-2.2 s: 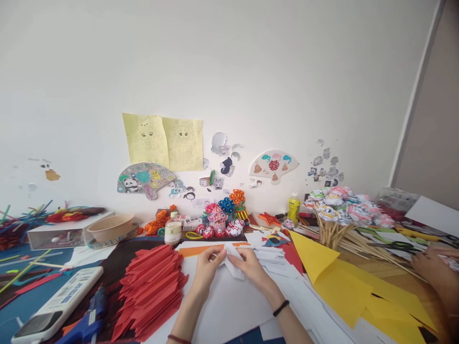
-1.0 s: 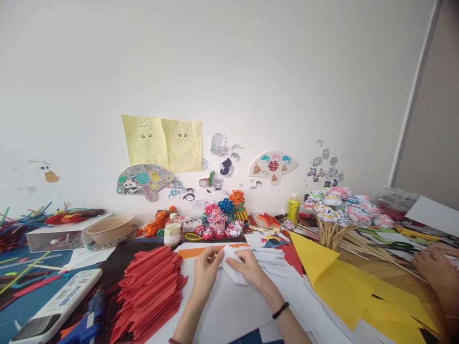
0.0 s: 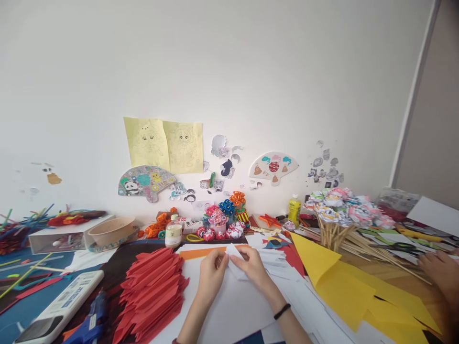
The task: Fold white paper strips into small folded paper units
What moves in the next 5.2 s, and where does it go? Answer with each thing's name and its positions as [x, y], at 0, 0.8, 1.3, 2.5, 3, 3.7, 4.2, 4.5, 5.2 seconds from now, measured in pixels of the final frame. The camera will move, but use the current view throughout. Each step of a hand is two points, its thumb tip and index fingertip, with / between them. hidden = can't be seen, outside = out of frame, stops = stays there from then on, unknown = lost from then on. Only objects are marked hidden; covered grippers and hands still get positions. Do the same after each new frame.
white folded paper strip: [236, 263] [236, 262] [230, 248] [229, 245] [231, 243] [230, 244] [231, 242] [231, 243] [232, 246]
left hand: [229, 255]/[229, 260] [229, 255]/[228, 260] [224, 249]/[220, 254] [230, 255]/[231, 262] [231, 258]/[229, 260] [226, 256]/[231, 260] [227, 254]/[223, 242] [226, 252]/[217, 239] [227, 255]/[222, 243]
right hand: [230, 256]/[229, 255] [231, 256]/[229, 252] [235, 248]/[236, 243] [234, 249]/[234, 260] [234, 248]/[233, 259] [233, 254]/[232, 262] [230, 258]/[226, 257] [228, 260]/[224, 258] [231, 256]/[227, 257]

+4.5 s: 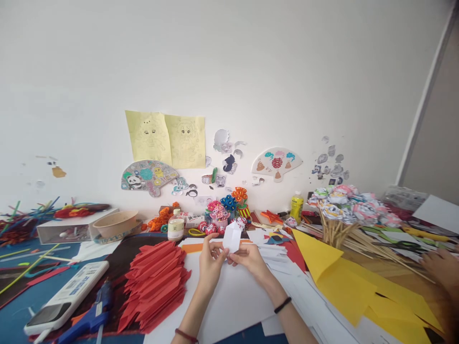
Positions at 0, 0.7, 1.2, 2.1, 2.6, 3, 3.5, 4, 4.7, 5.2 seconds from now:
white folded paper strip: [232, 238] [234, 241] [235, 240] [237, 238] [234, 248] [233, 259] [236, 272] [238, 280] stops
left hand: [227, 247]/[219, 234] [229, 249]/[223, 238] [229, 248]/[227, 256] [233, 253]/[231, 263] [224, 252]/[224, 263] [223, 262]/[225, 258] [226, 280]/[230, 274] [227, 275]/[231, 275] [235, 281]/[233, 287] [230, 283]/[231, 290]
right hand: [230, 254]/[226, 253] [233, 251]/[229, 251] [233, 251]/[230, 252] [235, 247]/[235, 251] [245, 238]/[241, 239] [240, 260]/[243, 257] [247, 281]/[246, 276] [247, 276]/[244, 273] [244, 273]/[242, 279] [244, 274]/[247, 282]

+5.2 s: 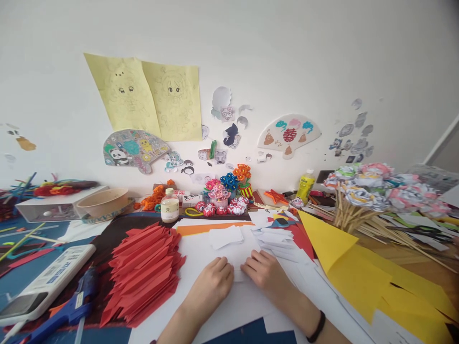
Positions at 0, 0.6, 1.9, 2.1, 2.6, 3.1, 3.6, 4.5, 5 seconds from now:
white folded paper strip: [237, 272] [238, 273] [237, 261] [240, 250] [240, 262] [239, 268] [235, 269] [235, 273] [238, 273]
left hand: [229, 273]/[229, 281] [226, 278]/[232, 275] [227, 252]/[225, 244] [242, 264]/[234, 263] [234, 264]/[231, 269] [230, 274]/[229, 274] [226, 271]/[226, 269] [222, 267]/[229, 271] [231, 275]/[235, 271]
right hand: [245, 264]/[248, 272] [251, 271]/[242, 268] [245, 260]/[245, 263] [243, 257]/[246, 258] [246, 260]/[247, 255] [246, 276]/[248, 271] [245, 269]/[247, 269] [245, 267]/[242, 268] [246, 265]/[244, 272]

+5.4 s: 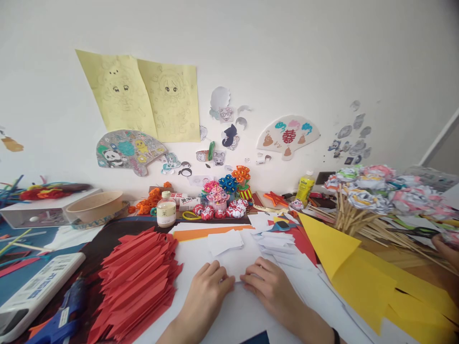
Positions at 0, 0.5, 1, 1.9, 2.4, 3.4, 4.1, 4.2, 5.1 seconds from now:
left hand: [231, 280]/[235, 283] [229, 285]/[229, 290] [220, 280]/[222, 286] [222, 286]/[232, 280] [220, 289]/[227, 286] [224, 274]/[226, 277] [226, 277]/[231, 278] [226, 278]/[230, 282] [231, 281]/[225, 288]
right hand: [247, 280]/[240, 281] [247, 280]/[243, 285] [247, 279]/[242, 283] [247, 280]/[244, 286] [248, 281]/[244, 287] [245, 283]/[238, 280] [250, 279]/[245, 279] [251, 278]/[247, 281] [248, 275]/[249, 285]

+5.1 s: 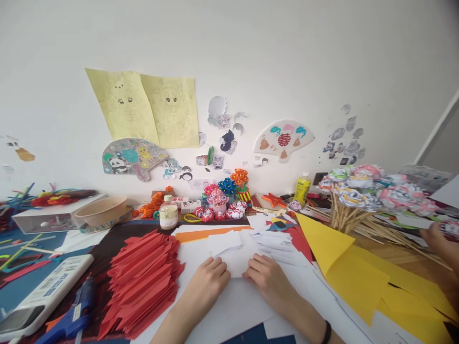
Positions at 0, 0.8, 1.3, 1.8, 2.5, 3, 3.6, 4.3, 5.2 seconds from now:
white folded paper strip: [237, 273] [237, 274] [238, 275] [239, 275] [240, 277] [248, 260] [272, 241] [275, 238] [270, 235]
left hand: [230, 277]/[225, 284] [227, 279]/[227, 285] [229, 273]/[228, 281] [230, 273]/[231, 278] [229, 279]/[232, 286] [217, 261]/[223, 255] [208, 256]/[217, 245] stops
right hand: [246, 271]/[247, 281] [249, 273]/[246, 280] [252, 272]/[248, 281] [247, 274]/[246, 280] [251, 275]/[250, 285] [259, 261]/[257, 270] [281, 242]/[277, 246] [284, 241]/[279, 235] [278, 245]/[275, 235]

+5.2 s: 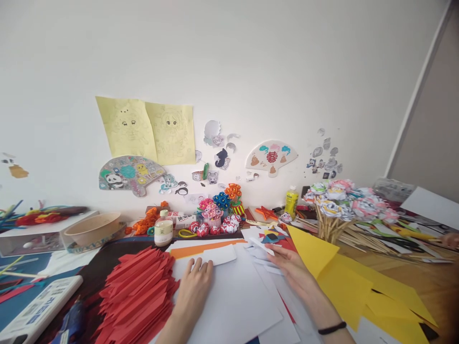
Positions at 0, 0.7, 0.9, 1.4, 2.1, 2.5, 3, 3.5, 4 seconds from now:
white paper strip: [219, 255] [219, 254] [218, 252] [225, 262] [224, 263] [227, 270] [218, 293] [218, 293] [221, 298]
left hand: [202, 271]/[210, 261] [199, 267]/[209, 260] [200, 266]/[209, 259] [210, 265]/[213, 262] [209, 275]/[222, 259] [221, 276]/[228, 263] [217, 266]/[219, 273] [216, 268]/[217, 274] [216, 269]/[215, 279]
right hand: [269, 255]/[267, 246] [276, 250]/[275, 249] [278, 251]/[275, 253] [243, 254]/[243, 244] [228, 259]/[227, 270] [229, 259]/[228, 273] [219, 276]/[222, 286] stops

